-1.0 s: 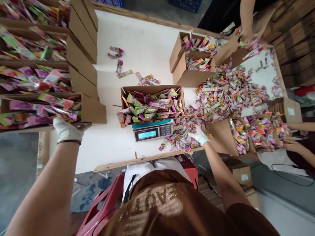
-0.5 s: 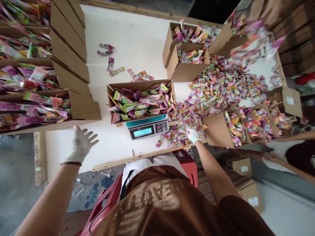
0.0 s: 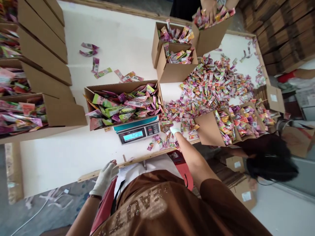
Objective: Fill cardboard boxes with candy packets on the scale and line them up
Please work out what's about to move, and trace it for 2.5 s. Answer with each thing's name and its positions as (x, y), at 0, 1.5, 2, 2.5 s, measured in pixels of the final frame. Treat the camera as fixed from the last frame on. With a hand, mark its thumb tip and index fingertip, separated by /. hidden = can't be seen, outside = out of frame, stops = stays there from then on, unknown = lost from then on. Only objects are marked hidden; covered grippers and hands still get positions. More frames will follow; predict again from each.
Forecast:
left hand: (116, 162)/(116, 161) (102, 164)/(103, 161) (110, 164)/(108, 160) (114, 170)/(113, 166)
right hand: (170, 125)/(173, 122) (163, 131)/(167, 127) (173, 128)/(175, 124) (169, 125)/(171, 122)

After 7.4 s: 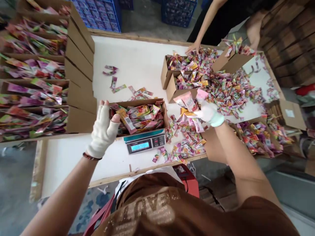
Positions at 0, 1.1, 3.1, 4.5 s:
handful of candy packets: hidden hidden (196, 120) (196, 138)
left hand: (117, 118)/(106, 102) (91, 162)/(94, 156) (120, 171)/(121, 166) (113, 125)/(109, 116)
right hand: (177, 113)/(178, 108) (180, 158)/(183, 145) (192, 124)/(194, 121) (191, 138)/(187, 131)

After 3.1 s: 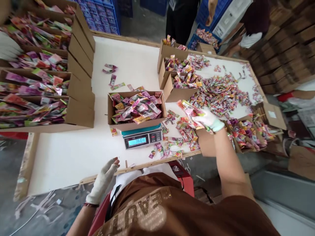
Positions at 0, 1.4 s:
handful of candy packets: (191, 113) (191, 128)
left hand: (118, 161)/(118, 158) (118, 109)/(113, 102)
right hand: (188, 116)/(189, 114) (186, 128)/(183, 123)

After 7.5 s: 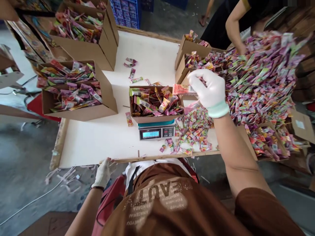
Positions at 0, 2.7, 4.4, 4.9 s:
cardboard box of candy: (156, 104) (158, 103) (79, 123) (74, 109)
cardboard box of candy: (198, 69) (198, 69) (157, 102) (157, 101)
left hand: (112, 158)/(111, 159) (156, 96)/(152, 89) (92, 130)/(92, 134) unknown
right hand: (190, 78)/(183, 79) (171, 93)/(170, 95) (153, 116)/(151, 114) (193, 113)/(199, 101)

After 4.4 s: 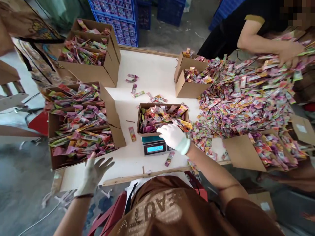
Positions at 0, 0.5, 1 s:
cardboard box of candy: (86, 144) (82, 130) (78, 117)
right hand: (160, 133)/(157, 132) (200, 130)/(205, 118) (161, 124)/(156, 112)

